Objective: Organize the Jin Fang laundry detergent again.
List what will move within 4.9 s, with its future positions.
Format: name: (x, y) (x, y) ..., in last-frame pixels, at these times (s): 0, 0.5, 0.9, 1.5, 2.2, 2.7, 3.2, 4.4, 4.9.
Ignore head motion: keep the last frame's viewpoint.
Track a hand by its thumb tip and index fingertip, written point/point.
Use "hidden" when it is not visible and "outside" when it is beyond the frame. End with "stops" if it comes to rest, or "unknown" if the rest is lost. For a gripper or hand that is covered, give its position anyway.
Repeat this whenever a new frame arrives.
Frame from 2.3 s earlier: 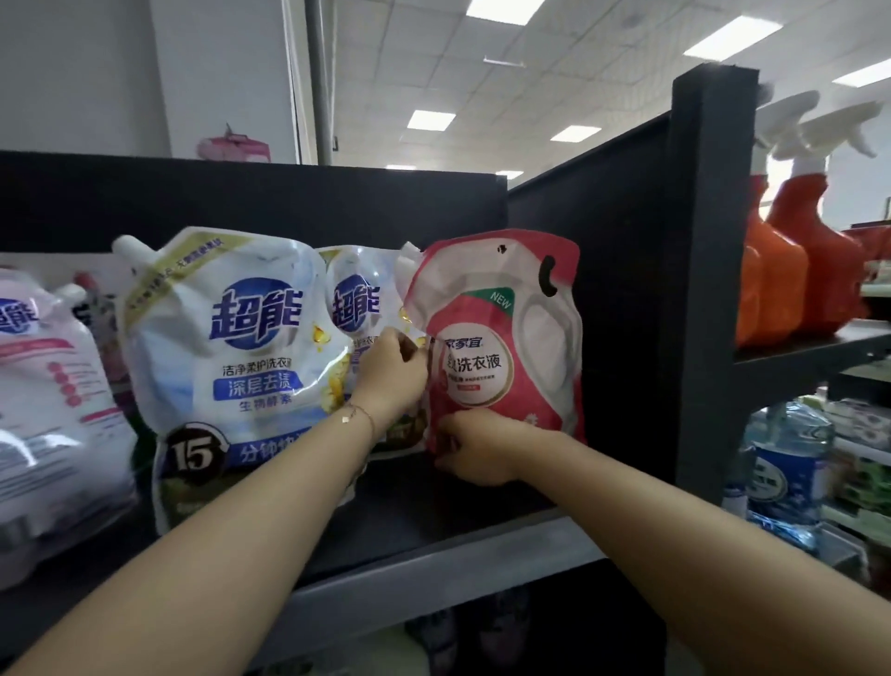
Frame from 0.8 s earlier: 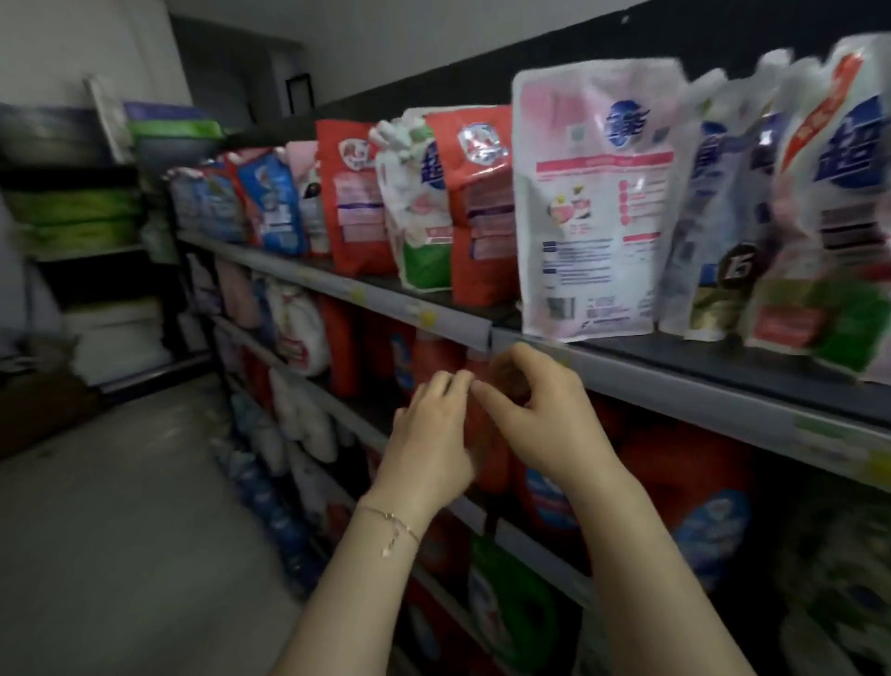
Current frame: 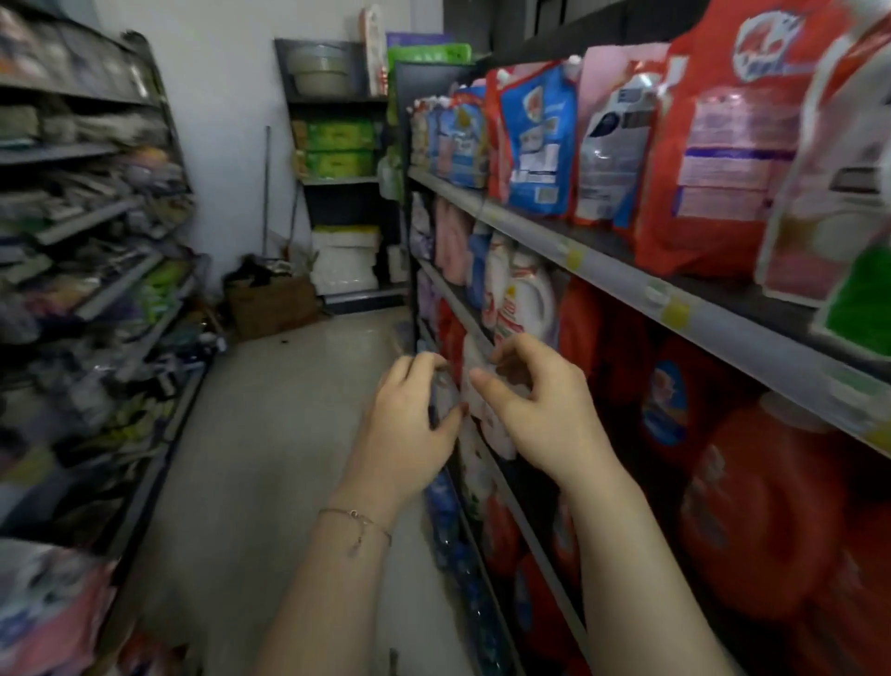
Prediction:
left hand: (464, 404)/(453, 372) (401, 288)/(395, 269) (343, 243)/(335, 228) (341, 230)/(337, 218) (372, 195)/(370, 187) (396, 186)/(399, 180) (412, 166)/(414, 148) (438, 154)/(436, 151) (447, 155)/(449, 149)
right hand: (473, 371)/(489, 367) (388, 257)/(396, 256) (338, 224)/(345, 223) (343, 211)/(350, 209) (370, 192)/(377, 184) (391, 182)/(401, 178) (404, 165)/(411, 160) (465, 172)/(465, 161) (441, 155)/(449, 151)

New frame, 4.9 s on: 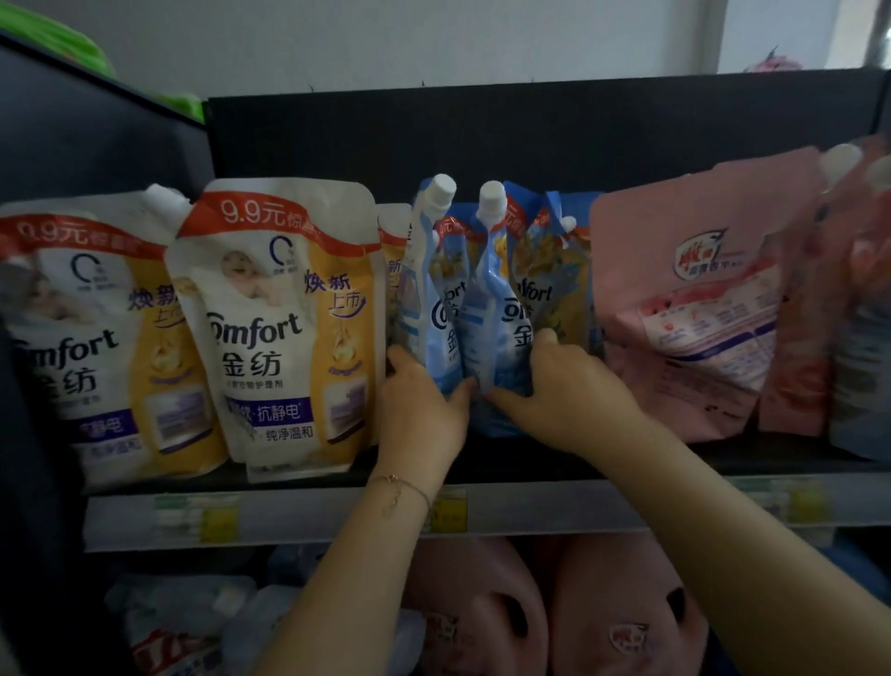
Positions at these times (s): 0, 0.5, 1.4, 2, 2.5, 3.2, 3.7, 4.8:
blue Comfort pouch: (432, 300) (461, 315) (438, 296) (399, 297) hidden hidden hidden hidden
blue Comfort pouch: (501, 314) (532, 316) (517, 316) (482, 309) (453, 304) (435, 311) stops
blue Comfort pouch: (560, 293) (560, 293) (560, 293) (560, 293) (560, 293) (577, 312) (592, 307) (583, 294)
pink Diao Pai pouch: (696, 295) (696, 295) (696, 295) (696, 295) (696, 295) (706, 294) (786, 294) (806, 319)
left hand: (470, 374)/(419, 352) (474, 381)/(449, 338) (439, 335)/(415, 346) (474, 385)/(450, 296) (431, 376)/(447, 292) (580, 399)/(563, 359) (612, 346)/(542, 325) (578, 359)/(586, 316)
right hand: (478, 385)/(533, 360) (528, 366)/(555, 341) (516, 402)/(503, 356) (505, 402)/(525, 328) (465, 421)/(460, 323) (601, 405)/(593, 397) (719, 385)/(694, 371) (572, 390)/(586, 315)

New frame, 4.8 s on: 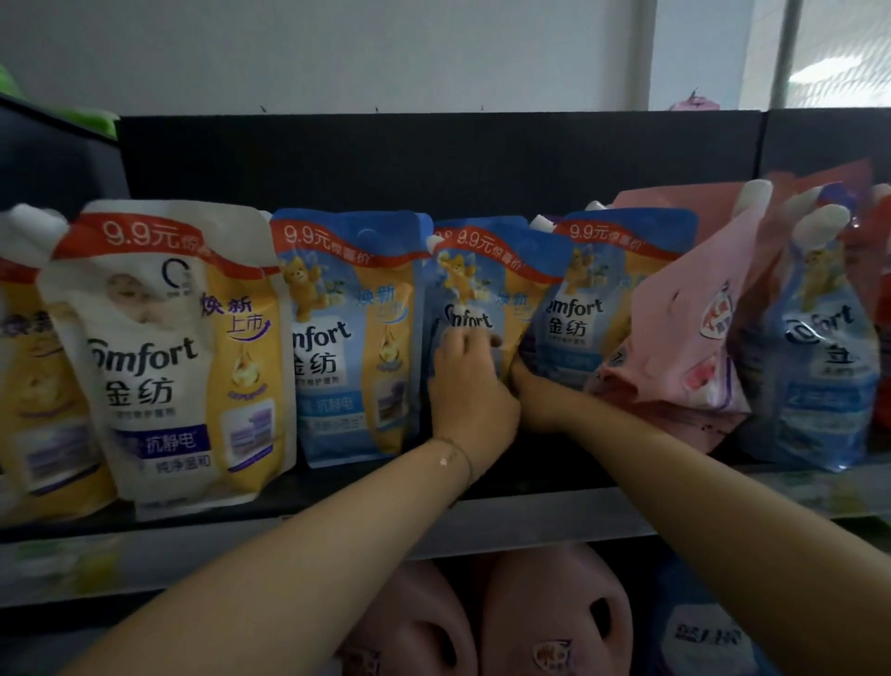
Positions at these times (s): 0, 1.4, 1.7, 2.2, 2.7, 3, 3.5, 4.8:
blue Comfort pouch: (599, 295) (597, 305) (600, 308) (634, 309) (605, 333) (554, 337) (485, 338) (512, 311)
pink Diao Pai pouch: (685, 334) (728, 305) (734, 303) (735, 305) (728, 305) (720, 319) stops
left hand: (492, 377)/(497, 335) (600, 339)/(561, 337) (606, 344)/(578, 335) (620, 344)/(620, 343) (598, 360)/(588, 379) (538, 377)/(525, 366) (487, 383)/(447, 330) (509, 423)/(504, 303)
right hand: (492, 408)/(507, 333) (618, 368)/(603, 372) (625, 364)/(612, 371) (630, 363)/(620, 362) (604, 381)/(595, 356) (595, 432)/(562, 376) (511, 440)/(502, 368) (501, 424)/(528, 301)

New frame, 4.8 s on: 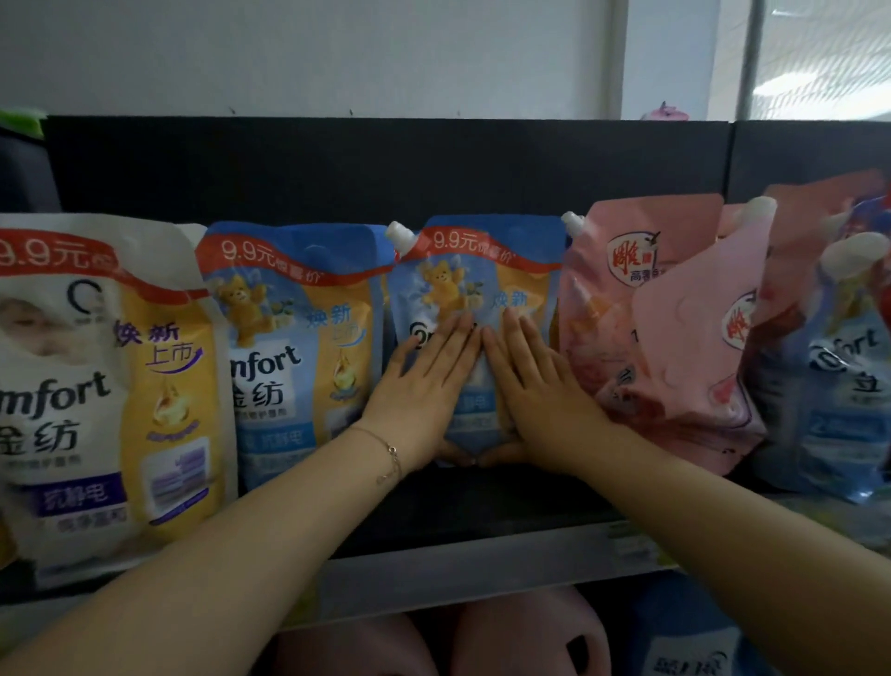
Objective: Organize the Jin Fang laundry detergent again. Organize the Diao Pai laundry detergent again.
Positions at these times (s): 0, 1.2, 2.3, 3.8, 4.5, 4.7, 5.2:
blue Comfort pouch: (833, 369) (833, 369) (833, 369) (541, 298) (320, 379) (317, 375) (273, 375)
pink Diao Pai pouch: (699, 342) (699, 342) (586, 329) (601, 328) stops
left hand: (477, 450)/(470, 322) (585, 481)/(566, 433) (571, 336)/(507, 336) (434, 253)/(476, 292) (218, 332)/(205, 346) (322, 433)/(270, 404) (293, 488)/(180, 422)
right hand: (468, 452)/(495, 321) (581, 465)/(590, 472) (759, 481)/(765, 482) (462, 489)/(511, 505) (337, 451)/(418, 428) (333, 448)/(404, 415) (279, 480)/(362, 430)

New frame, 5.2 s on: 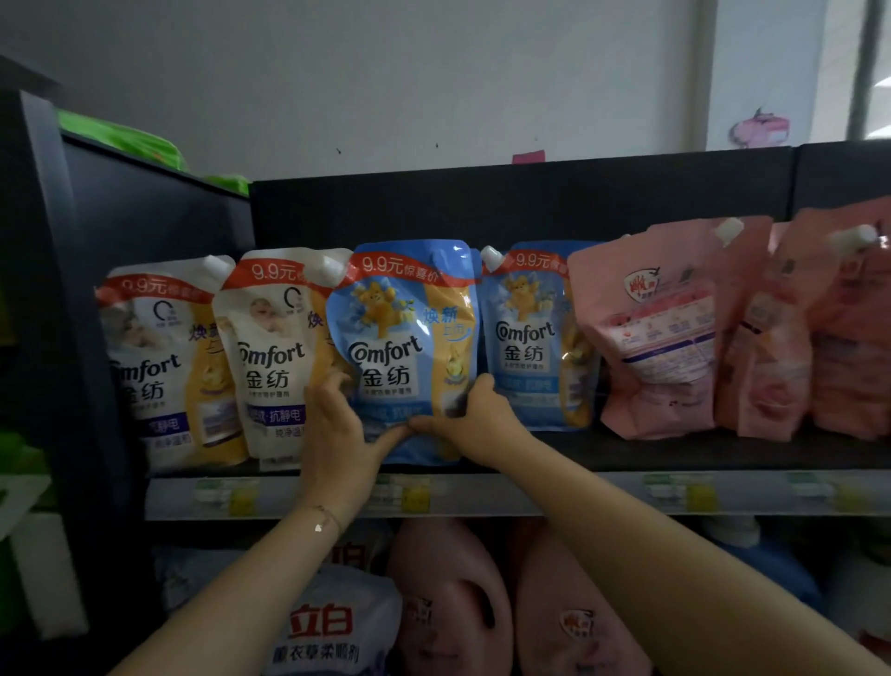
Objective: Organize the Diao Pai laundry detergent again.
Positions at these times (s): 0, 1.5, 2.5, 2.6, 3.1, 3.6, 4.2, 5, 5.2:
pink Diao Pai pouch: (654, 332) (625, 324) (621, 319) (636, 315) (644, 320) (669, 335) (666, 337) (606, 337) (611, 340)
pink Diao Pai pouch: (773, 342) (773, 342) (773, 342) (773, 342) (773, 342) (773, 342) (773, 342) (773, 342) (777, 318)
left hand: (416, 424)/(353, 374) (664, 384)/(601, 367) (631, 386)/(626, 396) (639, 388)/(640, 401) (699, 414)/(681, 410) (683, 375)/(632, 369) (730, 414)/(627, 354) (632, 356)/(583, 360) (634, 356)/(591, 362)
right hand: (409, 415)/(459, 394) (673, 394)/(703, 406) (657, 396)/(686, 390) (658, 391)/(692, 382) (664, 371)/(663, 382) (706, 388)/(709, 383) (735, 389)/(695, 377) (703, 365)/(696, 366) (749, 370)/(767, 395)

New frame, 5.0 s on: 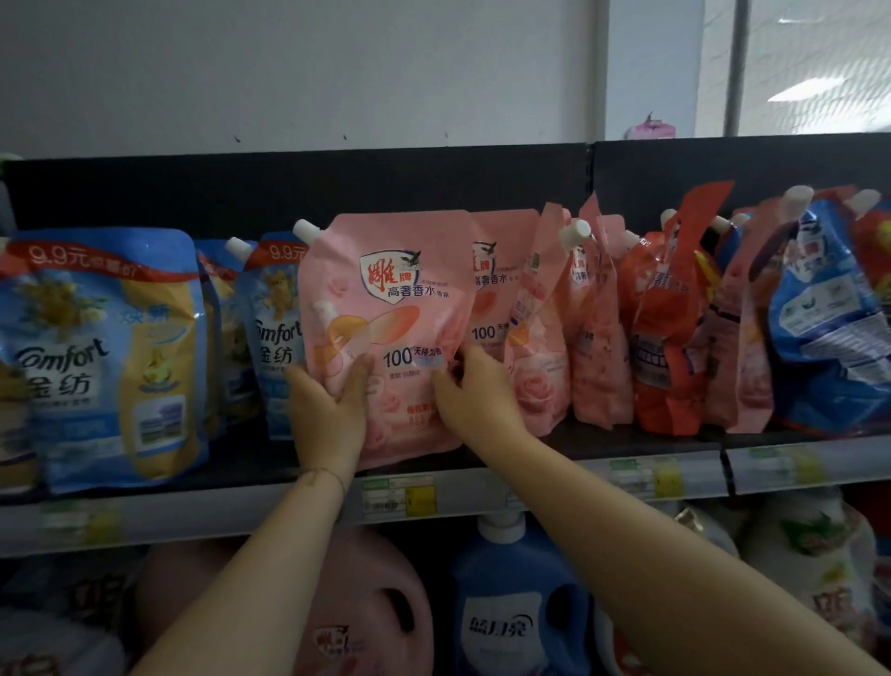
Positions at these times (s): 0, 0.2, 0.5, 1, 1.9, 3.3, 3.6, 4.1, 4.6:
pink Diao Pai pouch: (387, 334) (392, 337) (396, 335) (385, 335) (390, 332) (480, 331) (480, 329) (469, 325) (482, 327)
pink Diao Pai pouch: (539, 323) (542, 312) (534, 317) (517, 311) (509, 309) hidden hidden hidden hidden
left hand: (367, 354)/(327, 360) (368, 354)/(331, 362) (358, 348)/(327, 357) (346, 352)/(318, 360) (335, 356)/(329, 369) (431, 338)/(413, 353) (426, 340)/(400, 350) (419, 338)/(388, 348) (457, 355)/(443, 351)
right hand: (439, 361)/(441, 363) (476, 365)/(491, 390) (498, 362)/(508, 393) (448, 361)/(435, 356) (444, 346)/(443, 319) (543, 445)/(514, 387) (527, 403)/(515, 388) (554, 380)/(552, 401) (570, 385)/(588, 413)

